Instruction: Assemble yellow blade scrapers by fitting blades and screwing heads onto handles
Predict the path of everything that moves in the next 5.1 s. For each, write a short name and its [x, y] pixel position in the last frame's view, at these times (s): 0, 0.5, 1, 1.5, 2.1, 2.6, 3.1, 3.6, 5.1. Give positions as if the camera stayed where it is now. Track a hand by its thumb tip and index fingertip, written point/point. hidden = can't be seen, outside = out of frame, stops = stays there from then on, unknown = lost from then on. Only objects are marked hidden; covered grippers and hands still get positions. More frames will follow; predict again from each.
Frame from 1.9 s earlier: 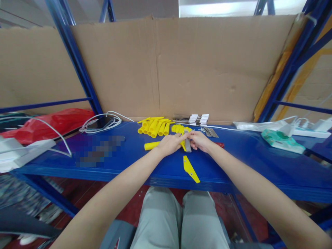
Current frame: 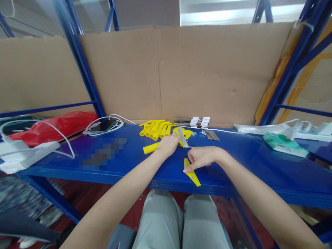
yellow clamp plate with holes: [191, 173] [191, 166] [193, 166] [191, 140] [188, 138] [184, 138] stops
right hand: [183, 174]/[196, 166] [186, 174]/[192, 165] [187, 169]/[191, 162] [188, 138]/[192, 135] [186, 134]/[191, 136] [187, 138]/[184, 140] stops

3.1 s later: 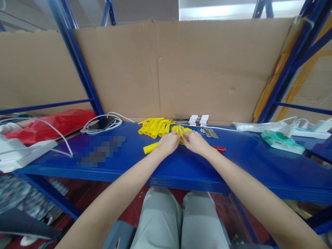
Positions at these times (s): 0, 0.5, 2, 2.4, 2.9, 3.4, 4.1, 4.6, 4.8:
metal scraper blade: hidden hidden hidden hidden hidden hidden [191, 139] [185, 127] [162, 109]
yellow clamp plate with holes: [181, 135] [181, 135] [181, 135] [181, 135] [182, 136] [186, 135] [186, 138] [181, 129] [162, 114]
left hand: [178, 139]/[179, 140] [178, 140]/[180, 140] [179, 140]/[180, 131] [178, 139]/[181, 135] [179, 140]/[181, 138] [180, 139]/[182, 138] [179, 139]/[184, 131] [175, 132]/[180, 125] [169, 119]/[169, 123]
right hand: [182, 137]/[181, 138] [183, 136]/[183, 137] [184, 136]/[184, 138] [184, 138]/[184, 138] [185, 137]/[184, 139] [187, 133]/[187, 135] [184, 135]/[187, 136] [185, 127]/[187, 131] [189, 130]/[187, 132]

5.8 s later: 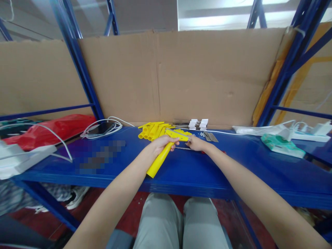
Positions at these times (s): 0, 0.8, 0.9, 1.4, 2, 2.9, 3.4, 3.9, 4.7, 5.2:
yellow scraper handle: [163, 155] [162, 150] [161, 146] [155, 152] [155, 150] [163, 153] [163, 152] [164, 153] [163, 155] [162, 155]
metal scraper blade: [178, 133] [169, 123] [167, 118] [171, 128] [173, 125] [178, 128] stops
yellow clamp plate with holes: [177, 136] [169, 127] [167, 122] [170, 132] [172, 129] [177, 131] stops
small silver screw: hidden [193, 128] [193, 126] [191, 126] [184, 134] stops
left hand: [180, 140]/[179, 140] [174, 129]/[172, 131] [174, 124]/[170, 128] [174, 137]/[172, 139] [176, 136]/[173, 140] [180, 138]/[181, 136] [181, 138]/[182, 136] [181, 138]/[183, 136] [180, 140]/[181, 138] [180, 139]/[180, 137]
right hand: [186, 143]/[180, 142] [192, 128]/[194, 131] [191, 126]/[194, 130] [190, 126]/[192, 129] [182, 133]/[183, 135] [182, 135]/[185, 138] [182, 134]/[186, 136] [184, 134]/[187, 136] [181, 138]/[188, 134] [183, 133]/[187, 133]

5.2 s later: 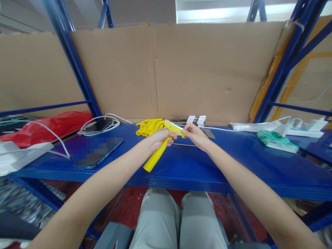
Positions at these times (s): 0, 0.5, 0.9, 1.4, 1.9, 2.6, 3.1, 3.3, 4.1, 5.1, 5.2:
yellow scraper handle: [159, 151] [149, 148] [150, 143] [148, 145] [148, 145] [149, 145] [150, 146] [151, 145] [152, 147] [151, 153] [151, 153]
metal scraper blade: [174, 125] [166, 124] [165, 122] [163, 124] [162, 124] [161, 124] [163, 123] [166, 122] [166, 126] hidden hidden
yellow clamp plate with holes: [173, 129] [165, 127] [164, 125] [162, 126] [161, 126] [160, 126] [162, 125] [165, 125] [165, 128] [162, 131] [162, 131]
red-handled screwdriver: [195, 146] [196, 147] [195, 143] [196, 138] [196, 139] [195, 139] [195, 139] [196, 138] [197, 140] [194, 142] [193, 142]
left hand: [177, 135]/[178, 133] [167, 133]/[166, 132] [166, 131]/[164, 131] [164, 133]/[164, 134] [163, 133]/[164, 133] [163, 131]/[163, 131] [164, 131]/[165, 132] [166, 130]/[166, 133] [167, 135]/[168, 136] [162, 140]/[163, 143] [162, 141]/[163, 143]
right hand: [180, 130]/[185, 130] [197, 146]/[202, 146] [199, 146]/[204, 147] [200, 142]/[204, 143] [199, 142]/[204, 144] [200, 142]/[204, 143] [200, 141]/[203, 144] [201, 140]/[203, 144] [201, 143]/[204, 146] stops

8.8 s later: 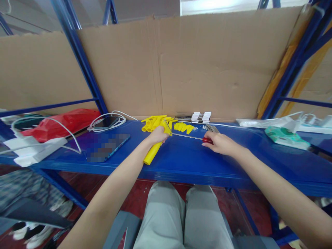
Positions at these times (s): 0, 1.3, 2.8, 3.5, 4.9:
left hand: [167, 137]/[166, 139] [167, 136]/[168, 138] [167, 136]/[168, 139] [168, 137]/[168, 140] [170, 136]/[172, 133]

